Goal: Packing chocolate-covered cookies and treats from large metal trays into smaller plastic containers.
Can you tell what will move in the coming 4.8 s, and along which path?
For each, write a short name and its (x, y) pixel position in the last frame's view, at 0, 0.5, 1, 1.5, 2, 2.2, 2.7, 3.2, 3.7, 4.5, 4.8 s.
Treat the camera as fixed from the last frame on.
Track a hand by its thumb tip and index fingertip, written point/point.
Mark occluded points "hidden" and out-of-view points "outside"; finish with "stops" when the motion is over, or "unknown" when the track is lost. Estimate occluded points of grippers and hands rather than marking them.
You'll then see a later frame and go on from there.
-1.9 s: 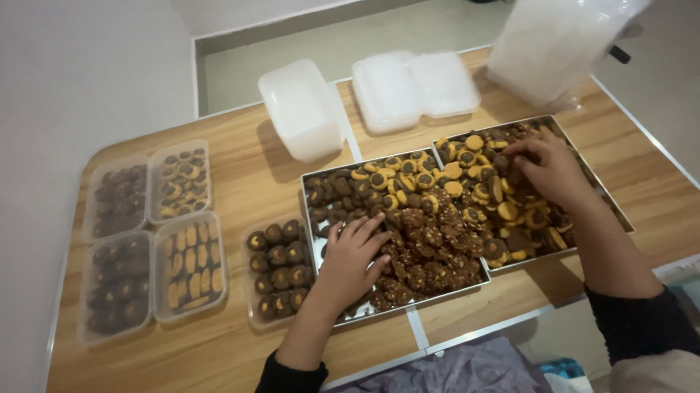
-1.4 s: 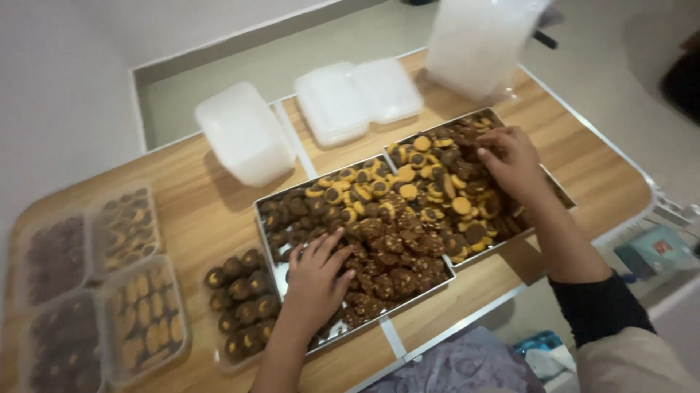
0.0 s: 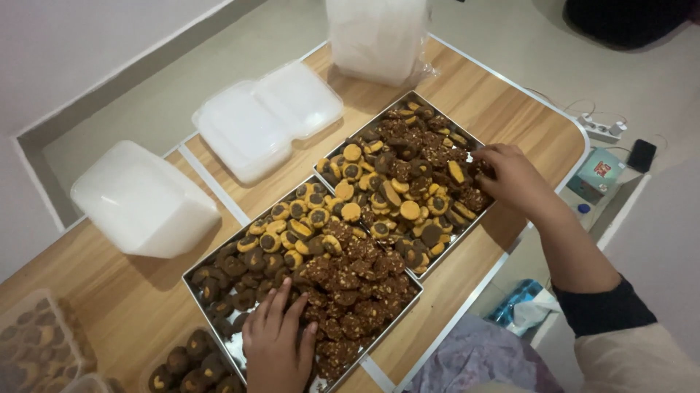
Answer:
right hand: (484, 181)/(474, 156) (489, 175)/(478, 158) (479, 148)/(468, 130) (462, 142)/(455, 131) (468, 148)/(460, 137) (467, 149)/(464, 145) (457, 138)/(452, 122) (457, 141)/(446, 127) (468, 149)/(459, 139) (467, 156)/(463, 146) (468, 156)/(464, 151)

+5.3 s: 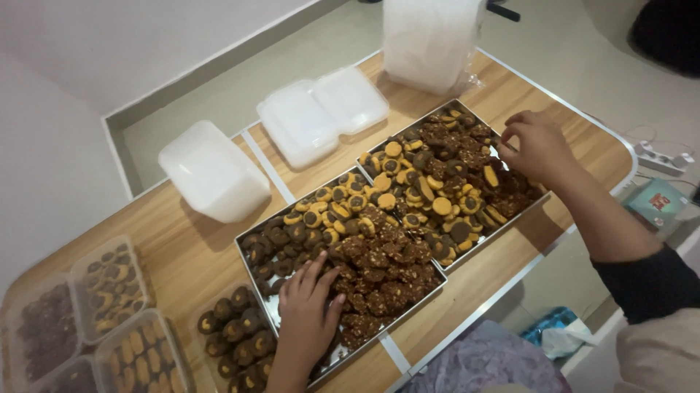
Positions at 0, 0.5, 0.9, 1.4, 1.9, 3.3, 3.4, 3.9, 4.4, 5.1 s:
left hand: (343, 296)/(338, 269) (344, 300)/(340, 272) (329, 306)/(328, 288) (189, 320)/(185, 330) (296, 300)/(288, 278) (209, 392)/(206, 383) (217, 391)/(210, 384) (216, 392)/(208, 379) (236, 392)/(221, 371) outside/(212, 376)
right hand: (502, 146)/(507, 148) (441, 201)/(440, 192) (406, 221)/(401, 207) (390, 236)/(381, 222) (392, 237)/(383, 224) stops

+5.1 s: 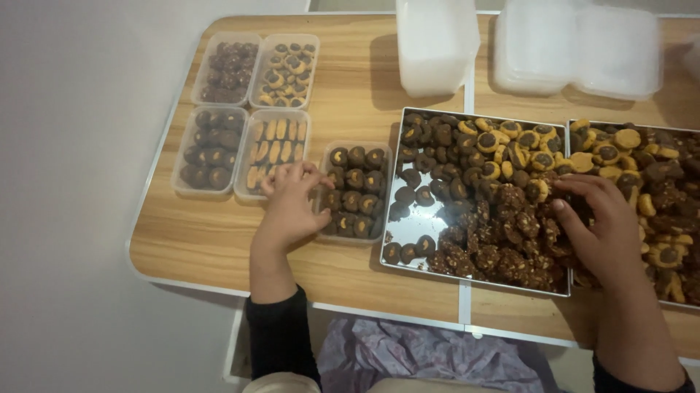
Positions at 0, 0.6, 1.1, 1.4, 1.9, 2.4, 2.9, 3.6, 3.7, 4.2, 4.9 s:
round chocolate cookie with nut: (425, 246) (425, 246) (425, 246) (423, 242) (390, 206) (341, 199) (336, 197) (333, 201) stops
left hand: (326, 216)/(329, 192) (328, 215)/(331, 189) (416, 220)/(411, 220) (426, 263)/(422, 247) (397, 210)/(413, 203) (355, 203)/(349, 200) (351, 190)/(345, 195) (347, 213)/(342, 192) (347, 213)/(341, 193) (327, 208)/(324, 192) (329, 213)/(329, 189)

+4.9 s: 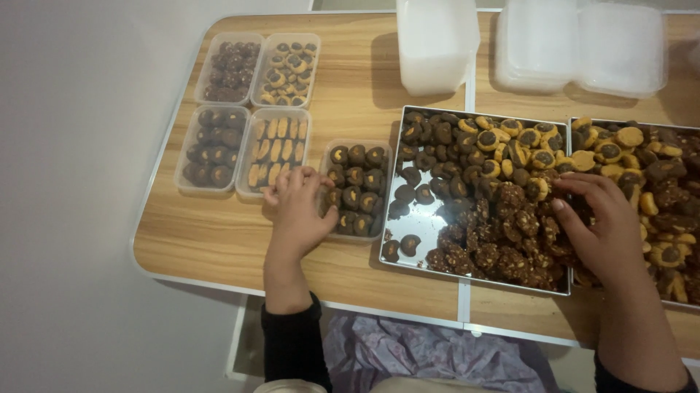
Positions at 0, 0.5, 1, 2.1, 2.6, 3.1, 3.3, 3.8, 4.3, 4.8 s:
left hand: (331, 212)/(331, 188) (333, 212)/(331, 188) (355, 211)/(345, 189) (367, 220)/(358, 219) (369, 221)/(362, 218) (365, 221)/(359, 220) (365, 220)/(359, 219) (400, 237)/(400, 225) (410, 256)/(409, 245) (410, 262)/(421, 242)

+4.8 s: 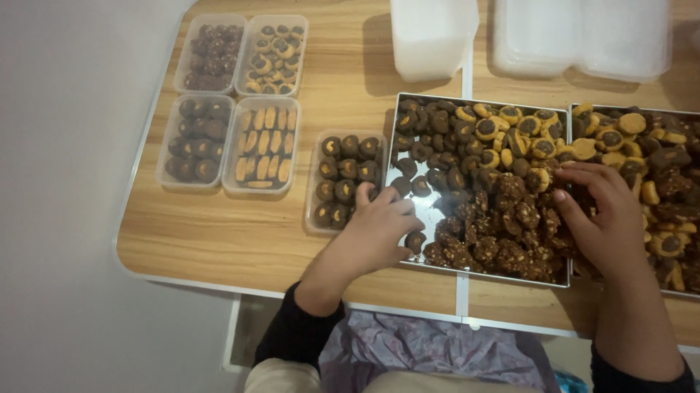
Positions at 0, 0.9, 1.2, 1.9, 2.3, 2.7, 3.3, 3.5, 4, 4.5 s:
round chocolate cookie with nut: (415, 241) (354, 194) (352, 194) (333, 197) (333, 201) (325, 196) (325, 193) stops
left hand: (405, 253)/(417, 232) (362, 207)/(364, 183) (361, 211)/(365, 183) (345, 203)/(347, 193) (343, 204)/(347, 204) (326, 192)/(336, 185) (329, 194)/(334, 186) (322, 187)/(327, 175) (318, 190)/(324, 179) (320, 192)/(323, 173)
right hand: (559, 198)/(561, 175) (541, 217)/(549, 183) (531, 218)/(533, 179) (537, 215)/(538, 184) stops

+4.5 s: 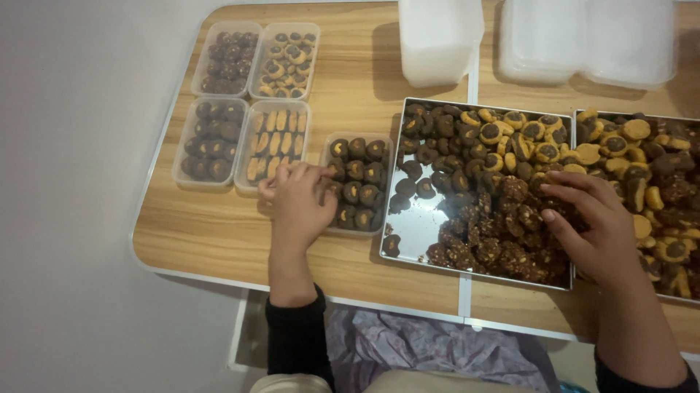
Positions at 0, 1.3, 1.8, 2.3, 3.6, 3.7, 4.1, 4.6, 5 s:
round chocolate cookie with nut: (390, 245) (390, 245) (390, 245) (399, 252) (321, 217) (321, 218) (320, 219) (328, 216) (329, 214)
left hand: (328, 193)/(331, 175) (374, 230)/(384, 209) (414, 258)/(397, 240) (395, 261)/(400, 256) (331, 209)/(328, 204) (331, 208)/(330, 204) (328, 212)/(326, 205) (335, 220)/(334, 203) (338, 217)/(331, 198)
right hand: (547, 215)/(547, 189) (550, 219)/(550, 193) (558, 217)/(557, 190) (562, 218)/(561, 195) (549, 224)/(547, 206) stops

